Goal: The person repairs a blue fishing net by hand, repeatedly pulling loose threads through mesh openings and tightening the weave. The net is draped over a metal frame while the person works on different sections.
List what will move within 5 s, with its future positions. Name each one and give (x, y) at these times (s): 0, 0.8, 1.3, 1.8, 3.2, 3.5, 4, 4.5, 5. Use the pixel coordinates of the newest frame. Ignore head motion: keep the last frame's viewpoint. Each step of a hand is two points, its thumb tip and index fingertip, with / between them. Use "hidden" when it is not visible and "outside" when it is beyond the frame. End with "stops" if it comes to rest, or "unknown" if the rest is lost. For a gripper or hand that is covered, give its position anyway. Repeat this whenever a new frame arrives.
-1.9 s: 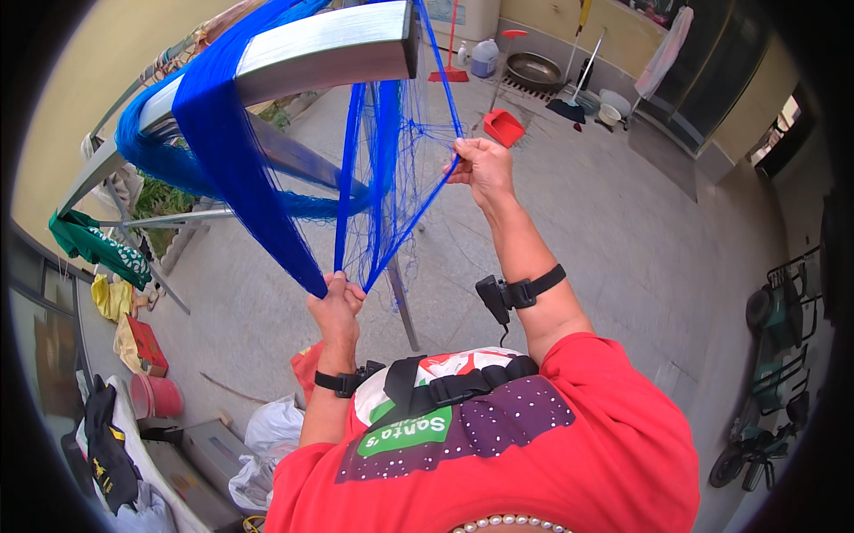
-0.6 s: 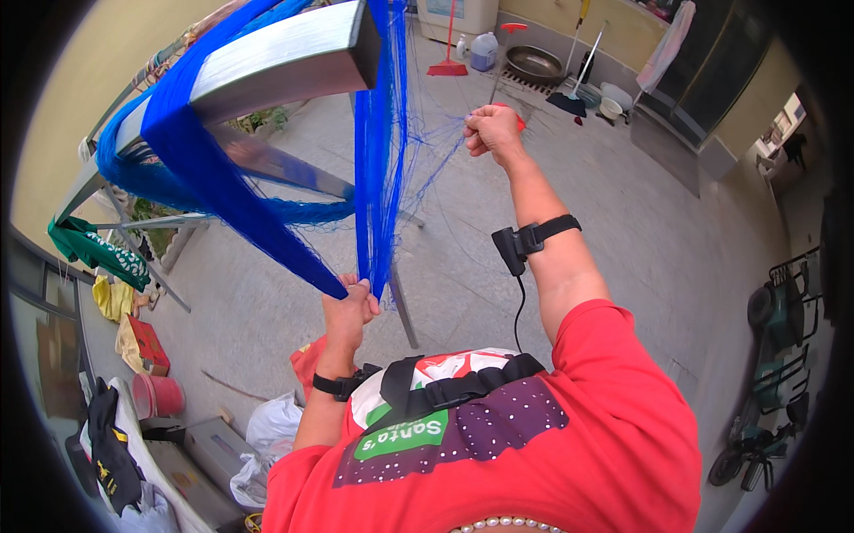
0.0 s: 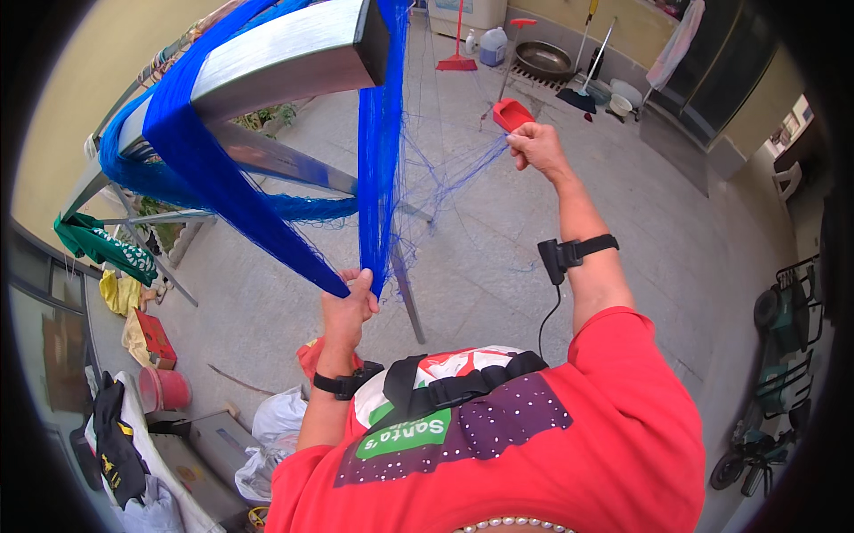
left hand: (367, 276)/(366, 278) (381, 282)/(380, 293) (385, 284)/(383, 295) (381, 282)/(380, 290) (385, 279)/(386, 285) (378, 278)/(379, 282) (372, 279)/(373, 283) (380, 286)/(379, 280) (375, 287)/(374, 287)
right hand: (510, 137)/(512, 143) (541, 174)/(540, 175) (395, 119)/(395, 104) (445, 111)/(444, 121) (391, 183)/(395, 194) (432, 191)/(435, 200) (450, 204)/(447, 217) (428, 187)/(430, 190) (451, 156)/(450, 159)

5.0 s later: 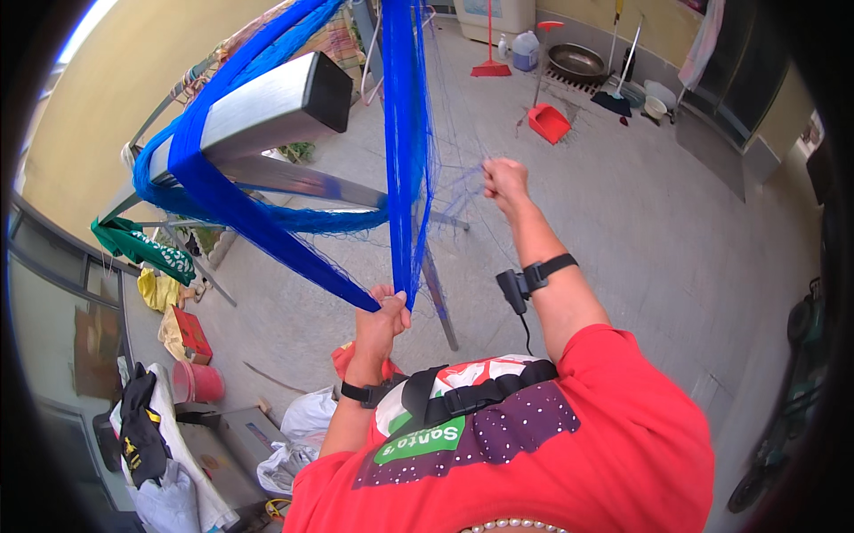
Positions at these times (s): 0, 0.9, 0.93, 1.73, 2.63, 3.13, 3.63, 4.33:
royal blue fishing net: (403, 193) (410, 194) (410, 194) (416, 189) (411, 190) (419, 189) stops
left hand: (403, 296)/(402, 295) (411, 292)/(409, 296) (412, 291)/(410, 296) (419, 286)/(416, 290) (410, 278)/(416, 289) (415, 283)/(416, 292) stops
right hand: (480, 166)/(479, 169) (431, 136)/(436, 143) (438, 135)/(443, 143) (422, 129)/(424, 114) (482, 111)/(478, 117) (578, 183)/(574, 187) (516, 235)/(519, 216) (487, 156)/(485, 160)

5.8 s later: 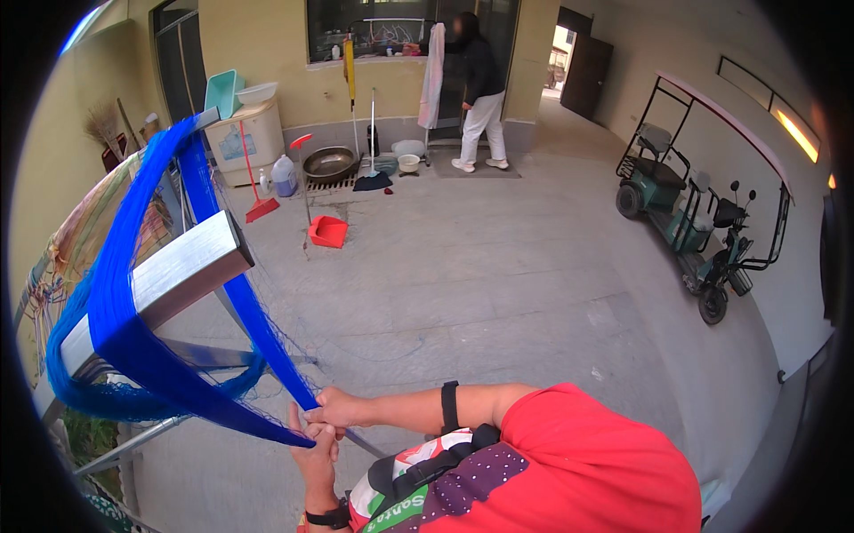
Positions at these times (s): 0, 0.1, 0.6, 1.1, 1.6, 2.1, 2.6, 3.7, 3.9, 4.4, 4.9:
royal blue fishing net: (254, 326) (255, 326) (239, 353) (200, 353) (236, 402) (252, 381) (254, 381) (265, 346) (265, 343) (265, 346) (260, 339)
left hand: (328, 428)/(300, 405) (328, 432)/(296, 406) (305, 437)/(298, 404) (206, 414)/(235, 403) (303, 474)/(323, 469) (324, 442)/(333, 440) (337, 430)/(338, 429) (337, 421)/(335, 413) (342, 420)/(339, 413) (342, 421)/(339, 413) (316, 416)/(315, 410)
right hand: (305, 416)/(316, 426) (308, 415)/(318, 426) (314, 408)/(326, 421) (313, 395)/(318, 406) (279, 356)/(283, 364) (295, 371)/(305, 386) (279, 361)/(288, 365) (338, 352)/(344, 361) (328, 329)/(330, 320) (255, 285)/(263, 290) (297, 263)/(302, 271)

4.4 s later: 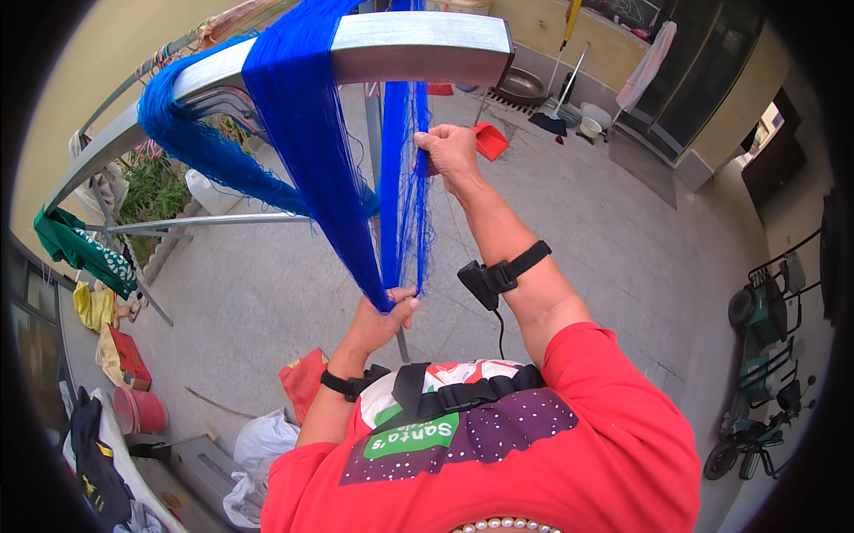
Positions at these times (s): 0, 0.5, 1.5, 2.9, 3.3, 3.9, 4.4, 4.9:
royal blue fishing net: (392, 193) (390, 185) (389, 194) (381, 193) (374, 197) (367, 201) (372, 189) (368, 192)
left hand: (414, 303)/(416, 294) (394, 284)/(397, 278) (416, 313)/(415, 315) (385, 316)/(391, 325) (377, 317)/(384, 326) (375, 321)/(382, 330) (370, 317)/(376, 327) (383, 313)/(387, 321)
right hand: (417, 135)/(421, 143) (466, 140)/(467, 150) (459, 162)/(454, 167) (460, 207)/(459, 221) (470, 172)/(466, 173) (431, 115)/(428, 117) (494, 110)/(491, 116) (481, 202)/(482, 190)

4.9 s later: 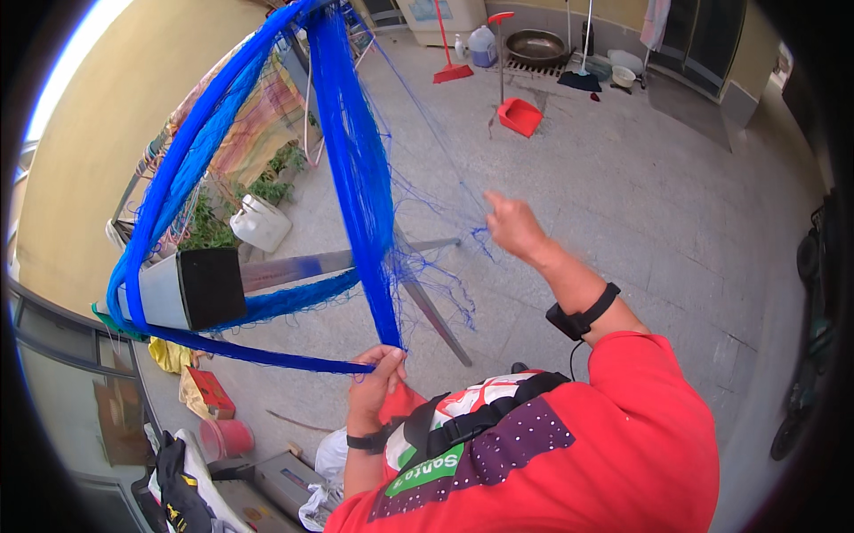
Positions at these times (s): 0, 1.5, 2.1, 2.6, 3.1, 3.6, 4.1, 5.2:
royal blue fishing net: (363, 240) (383, 235) (376, 238) (381, 236) (382, 253) (390, 266) (391, 258) (381, 250)
left hand: (398, 353)/(404, 359) (412, 358)/(417, 361) (413, 356)/(416, 358) (401, 352)/(407, 355) (408, 361)/(411, 359) (416, 356)/(416, 355) (403, 336)/(410, 338) (404, 319)/(401, 329)
right hand: (489, 215)/(488, 201) (564, 263)/(565, 261) (373, 158)/(374, 155) (449, 140)/(449, 152) (477, 146)/(477, 158) (426, 281)/(438, 298) (433, 276)/(441, 289) (474, 293)/(478, 308)

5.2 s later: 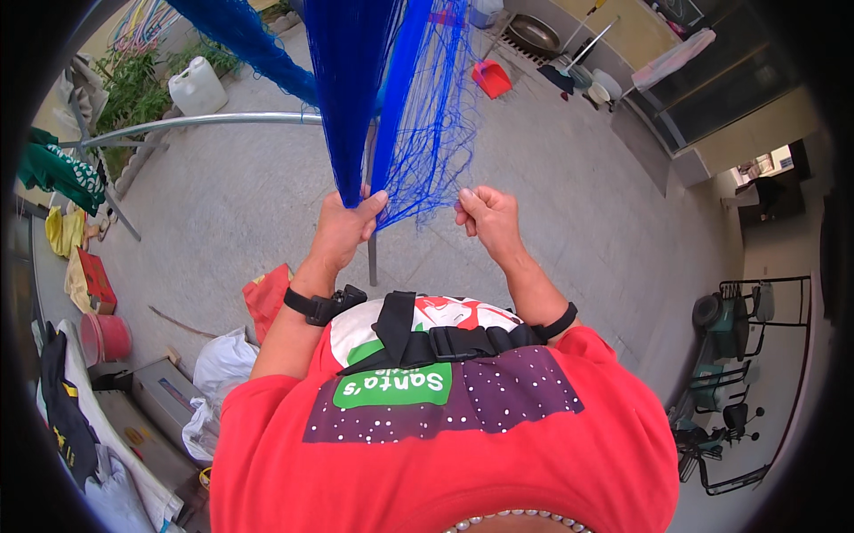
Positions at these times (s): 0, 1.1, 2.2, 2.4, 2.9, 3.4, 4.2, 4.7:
royal blue fishing net: (387, 113) (387, 116) (391, 117) (388, 117) (387, 118) (388, 129) (336, 131) (340, 125)
left hand: (386, 194)/(378, 205) (386, 194)/(379, 206) (389, 198)/(383, 204) (382, 193)/(375, 202) (372, 186)/(372, 195) (386, 220)/(377, 218) (340, 239)/(339, 230) (309, 220)/(316, 215)
right hand: (463, 193)/(460, 210) (412, 194)/(419, 205) (394, 171)/(389, 173) (407, 178)/(411, 182) (431, 191)/(436, 204) (421, 212)/(426, 226) (433, 155)/(426, 160) (493, 145)/(488, 148)

